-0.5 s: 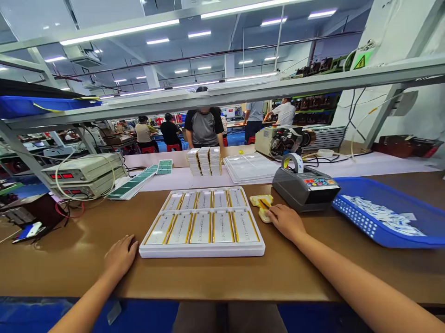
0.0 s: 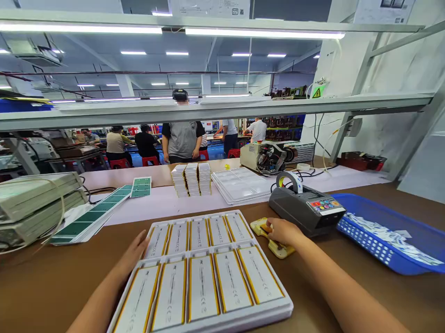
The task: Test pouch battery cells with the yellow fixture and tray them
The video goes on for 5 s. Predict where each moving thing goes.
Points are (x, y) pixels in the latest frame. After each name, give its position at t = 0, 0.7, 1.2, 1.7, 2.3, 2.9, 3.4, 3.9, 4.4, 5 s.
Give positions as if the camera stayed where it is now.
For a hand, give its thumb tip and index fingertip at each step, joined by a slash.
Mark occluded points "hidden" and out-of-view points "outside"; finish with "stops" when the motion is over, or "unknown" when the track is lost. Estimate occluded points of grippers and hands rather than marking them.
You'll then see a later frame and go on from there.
white tray of pouch cells: (200, 264) (211, 247) (216, 248) (224, 255) (226, 254) (226, 252) (226, 251) (226, 252) (226, 255) (227, 258)
yellow test fixture: (273, 237) (281, 237) (286, 232) stops
black tweezers: hidden (277, 228) (262, 217) (256, 219) (252, 224) (251, 225) (251, 226) stops
left hand: (149, 236)/(146, 231) (159, 233)/(151, 225) (166, 235)/(157, 225) (174, 238)/(163, 227) (170, 235)/(162, 228) (169, 238)/(162, 228) (169, 237)/(162, 229) (169, 238)/(162, 228) stops
right hand: (271, 235)/(268, 228) (282, 235)/(277, 228) (267, 223)/(260, 216) (262, 224)/(256, 221) (254, 226)/(252, 230) (255, 226)/(251, 229) (254, 226)/(250, 229) (254, 227)/(249, 229) (254, 230)/(250, 229) (255, 231)/(251, 229)

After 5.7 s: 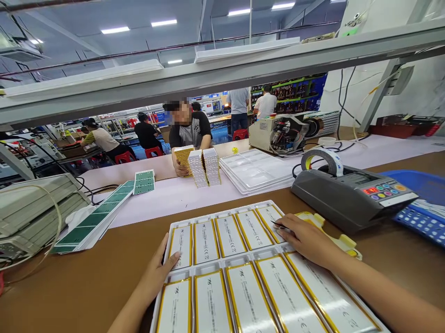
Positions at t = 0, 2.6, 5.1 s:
white tray of pouch cells: (250, 264) hidden (225, 277)
yellow test fixture: (328, 235) (315, 225) hidden
black tweezers: (278, 224) hidden (425, 213)
right hand: (280, 229)/(274, 226) (307, 230)/(305, 212) (412, 212)/(402, 203)

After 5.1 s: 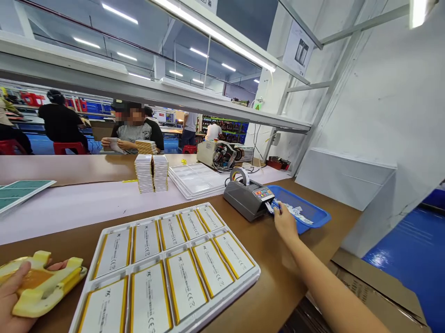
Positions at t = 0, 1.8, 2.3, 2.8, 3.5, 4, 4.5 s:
black tweezers: (279, 207) hidden (284, 210) (260, 215) (223, 225) (256, 215) (285, 206)
adhesive tape strip: (270, 208) (235, 256) stops
adhesive tape strip: hidden hidden (271, 208) (231, 240) (212, 266) stops
right hand: (275, 207)/(272, 203) (279, 200)/(272, 191) (270, 205)/(274, 202) (233, 243)/(228, 228) (222, 225)/(217, 218) (279, 198)/(271, 191) (267, 204)/(276, 198)

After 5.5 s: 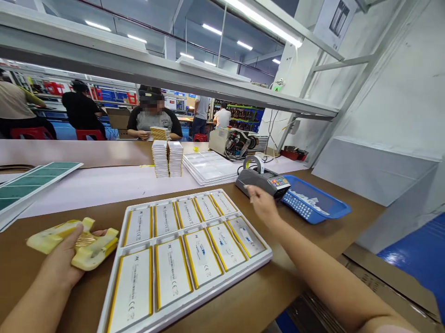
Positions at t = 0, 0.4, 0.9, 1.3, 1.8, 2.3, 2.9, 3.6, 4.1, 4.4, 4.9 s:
yellow test fixture: (75, 242) (79, 242) (77, 240) (76, 249) (78, 247) (76, 242) (77, 246) (79, 251) (82, 250) (78, 253) (79, 247)
black tweezers: (294, 184) (292, 181) (309, 202) (255, 215) (173, 235) (298, 178) (292, 188) (155, 263) (140, 244) (132, 239) (146, 247)
adhesive tape strip: hidden hidden (286, 196) (182, 257) (170, 274) stops
adhesive tape strip: hidden hidden hidden hidden hidden hidden (284, 195) (155, 271) (136, 291) stops
right hand: (250, 191)/(244, 189) (288, 178)/(285, 181) (288, 191)/(294, 190) (184, 263)/(175, 252) (166, 251)/(164, 239) (290, 175)/(284, 179) (283, 188)/(285, 184) (148, 283)/(135, 270) (134, 272)/(133, 245) (128, 245)/(129, 251) (136, 250)/(139, 256)

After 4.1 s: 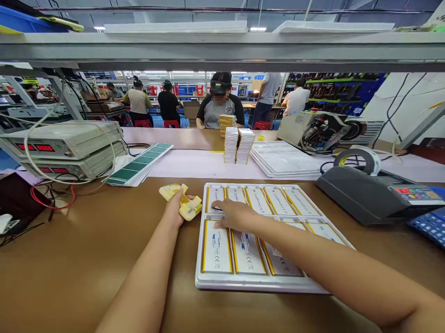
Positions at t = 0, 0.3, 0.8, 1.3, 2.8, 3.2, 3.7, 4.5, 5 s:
yellow test fixture: (181, 200) (180, 201) (184, 197) (194, 196) stops
black tweezers: (218, 208) (216, 202) (225, 211) (225, 217) (238, 225) (256, 214) (254, 218) (252, 224) (278, 216)
left hand: (184, 189)/(188, 195) (182, 189)/(187, 196) (175, 183)/(189, 181) (183, 184)/(202, 183) (184, 183)/(202, 183) (186, 184)/(203, 184) (187, 183)/(204, 184) stops
right hand: (215, 227)/(212, 207) (215, 205)/(213, 211) (219, 211)/(219, 216) (220, 223)/(223, 223) (233, 249)/(235, 240) (251, 226)/(255, 223) (250, 230)/(253, 228) (251, 240)/(252, 234) (276, 227)/(276, 226)

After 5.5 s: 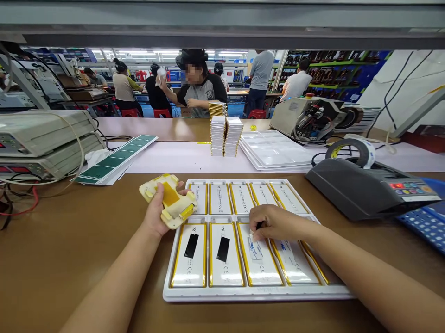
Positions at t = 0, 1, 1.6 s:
black tweezers: (259, 226) (260, 226) (288, 219)
right hand: (253, 237)/(256, 235) (255, 241)/(257, 239) (281, 231)/(284, 227)

